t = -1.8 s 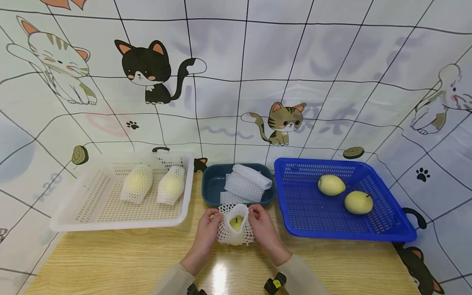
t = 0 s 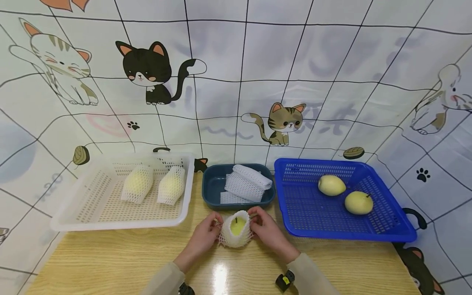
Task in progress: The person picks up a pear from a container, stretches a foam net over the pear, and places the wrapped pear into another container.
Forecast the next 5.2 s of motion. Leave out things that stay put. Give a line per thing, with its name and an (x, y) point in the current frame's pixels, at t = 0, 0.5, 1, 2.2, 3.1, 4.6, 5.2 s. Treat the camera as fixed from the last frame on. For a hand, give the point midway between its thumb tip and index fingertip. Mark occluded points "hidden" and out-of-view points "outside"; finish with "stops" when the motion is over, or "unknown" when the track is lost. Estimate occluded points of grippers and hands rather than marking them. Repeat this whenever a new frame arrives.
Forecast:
yellow pear: (236, 230) (236, 230) (237, 230) (236, 230) (230, 223) (230, 223) (206, 214)
white foam net: (236, 231) (236, 232) (237, 232) (236, 231) (231, 222) (230, 222) (206, 213)
left hand: (224, 225) (224, 228) (222, 231) (240, 231) (231, 221) (232, 216) (207, 208)
right hand: (251, 220) (253, 224) (252, 224) (241, 234) (247, 228) (257, 217) (241, 212)

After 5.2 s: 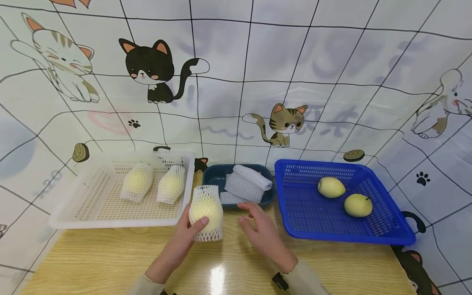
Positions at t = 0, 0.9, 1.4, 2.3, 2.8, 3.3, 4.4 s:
yellow pear: (206, 214) (159, 194) (132, 181) (112, 172) (116, 174) (115, 181) (110, 185)
white foam net: (206, 213) (159, 193) (133, 181) (113, 170) (117, 173) (116, 179) (110, 183)
left hand: (207, 208) (161, 189) (136, 178) (114, 174) (115, 177) (115, 182) (174, 179)
right hand: (241, 212) (190, 228) (187, 230) (187, 231) (186, 231) (185, 232) (216, 211)

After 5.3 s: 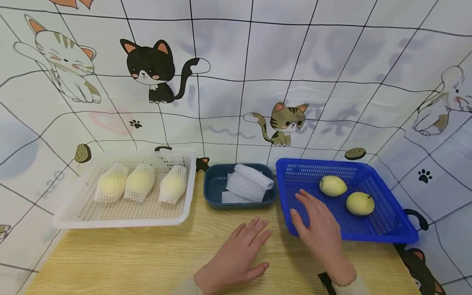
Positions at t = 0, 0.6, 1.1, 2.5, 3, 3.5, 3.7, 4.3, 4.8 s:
yellow pear: (333, 186) (333, 186) (332, 184) (327, 180) (326, 185) (311, 192) (297, 197) (250, 225) (240, 236)
left hand: (272, 248) (297, 251) (298, 251) (296, 251) (291, 241) (251, 215) (238, 211) (222, 213) (221, 217)
right hand: (297, 203) (332, 181) (329, 175) (330, 182) (326, 186) (310, 190) (297, 196) (253, 225) (242, 238)

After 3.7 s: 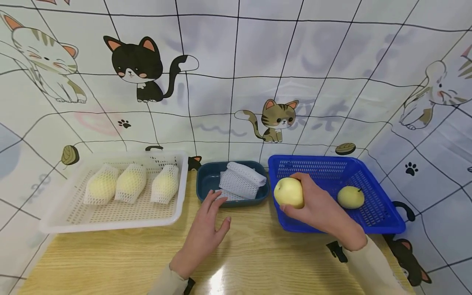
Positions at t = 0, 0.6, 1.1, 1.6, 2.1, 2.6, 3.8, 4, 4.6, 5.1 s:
yellow pear: (289, 193) (243, 223) (233, 234) (229, 232) (230, 230) (227, 227) stops
white foam net: (243, 179) (243, 179) (243, 179) (243, 179) (243, 179) (243, 179) (238, 180) (237, 179) (236, 179) (236, 195)
left hand: (231, 209) (215, 212) (214, 216) (220, 220) (227, 226) (225, 227) (218, 220) (218, 220) (213, 209) (218, 201)
right hand: (289, 192) (246, 223) (236, 236) (228, 232) (237, 230) (238, 220) (255, 176) (254, 175) (254, 183) (256, 199)

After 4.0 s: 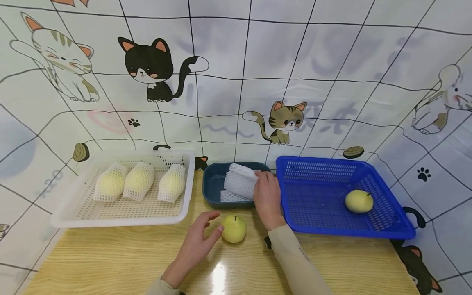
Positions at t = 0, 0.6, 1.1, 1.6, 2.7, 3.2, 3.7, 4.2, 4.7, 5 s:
white foam net: (243, 180) (243, 180) (243, 196) (242, 204) (250, 228) (244, 239) (239, 239) (238, 237) (241, 228) (239, 226)
left hand: (224, 220) (220, 209) (225, 201) (230, 204) (241, 220) (239, 222) (234, 219) (233, 212) (231, 204) (230, 206)
right hand: (261, 176) (261, 184) (262, 200) (261, 208) (262, 208) (254, 216) (248, 218) (245, 213) (248, 208) (246, 207)

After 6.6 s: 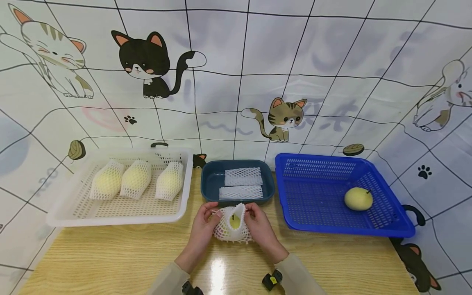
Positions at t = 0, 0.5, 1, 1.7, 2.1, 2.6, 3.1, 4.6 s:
left hand: (222, 209) (222, 210) (222, 213) (219, 219) (217, 219) (220, 225) (221, 229) (233, 230)
right hand: (246, 212) (246, 211) (247, 215) (247, 217) (247, 219) (248, 219) (248, 221) (238, 229)

